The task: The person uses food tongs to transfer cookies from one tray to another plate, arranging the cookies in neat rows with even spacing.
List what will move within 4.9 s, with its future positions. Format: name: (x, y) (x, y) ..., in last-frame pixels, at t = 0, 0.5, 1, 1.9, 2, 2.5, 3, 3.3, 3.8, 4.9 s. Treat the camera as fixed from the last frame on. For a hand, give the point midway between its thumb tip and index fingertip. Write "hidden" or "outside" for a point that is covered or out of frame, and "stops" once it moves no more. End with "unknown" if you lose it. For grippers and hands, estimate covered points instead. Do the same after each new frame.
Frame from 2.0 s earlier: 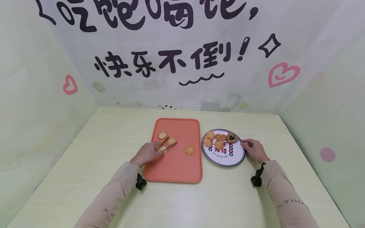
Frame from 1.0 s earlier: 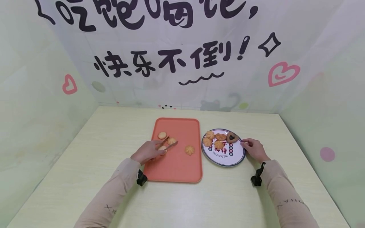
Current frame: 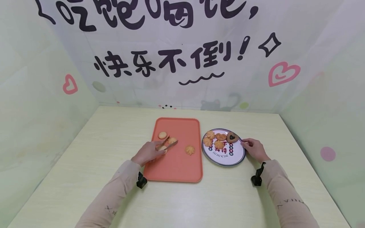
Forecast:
metal food tongs: (163, 145) (163, 145) (170, 141) (204, 145) (206, 146) (214, 148) (219, 150) (220, 151) stops
golden leaf-shaped cookie: (172, 141) (172, 140) (181, 136) (214, 140) (216, 140) (223, 143) (228, 145) stops
left hand: (166, 147) (166, 147) (174, 144) (207, 146) (209, 146) (218, 150) (222, 152) (223, 152) (224, 153) (226, 153)

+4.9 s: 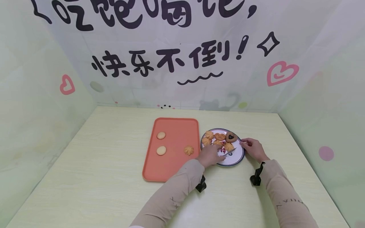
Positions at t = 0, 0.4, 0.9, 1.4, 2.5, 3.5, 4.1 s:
metal food tongs: (221, 151) (219, 148) (200, 144) (181, 151) (177, 155) stops
left hand: (225, 153) (222, 150) (203, 146) (187, 150) (181, 156) stops

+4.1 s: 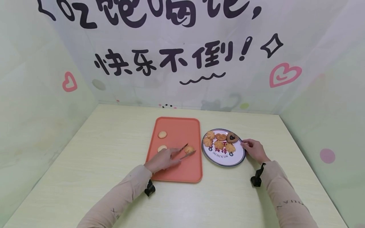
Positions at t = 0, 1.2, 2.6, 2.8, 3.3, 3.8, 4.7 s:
metal food tongs: (179, 155) (178, 155) (185, 149) (190, 149) (196, 153) (198, 154) (198, 155)
golden leaf-shaped cookie: (189, 149) (188, 149) (197, 142) (202, 144) (207, 148) (208, 150) (208, 151)
left hand: (182, 155) (181, 154) (190, 149) (195, 150) (201, 154) stops

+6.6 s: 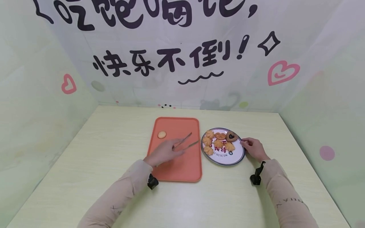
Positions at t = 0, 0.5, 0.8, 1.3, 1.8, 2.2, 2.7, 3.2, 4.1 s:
metal food tongs: (181, 146) (157, 142) (153, 142) (154, 141) (154, 141) (154, 141) (154, 140) (165, 141) (203, 153)
pale round cookie: (161, 134) (161, 134) (161, 134) (161, 134) (162, 134) (162, 134) (163, 132) (177, 133) (216, 146)
left hand: (186, 147) (162, 141) (157, 140) (156, 140) (156, 140) (155, 140) (156, 139) (169, 141) (207, 154)

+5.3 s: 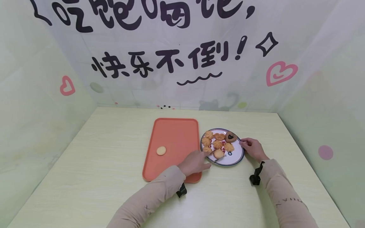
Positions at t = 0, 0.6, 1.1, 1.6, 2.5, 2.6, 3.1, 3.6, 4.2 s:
metal food tongs: (209, 159) (206, 156) (186, 142) (159, 141) (150, 158) stops
left hand: (212, 160) (210, 157) (192, 140) (166, 140) (154, 158) stops

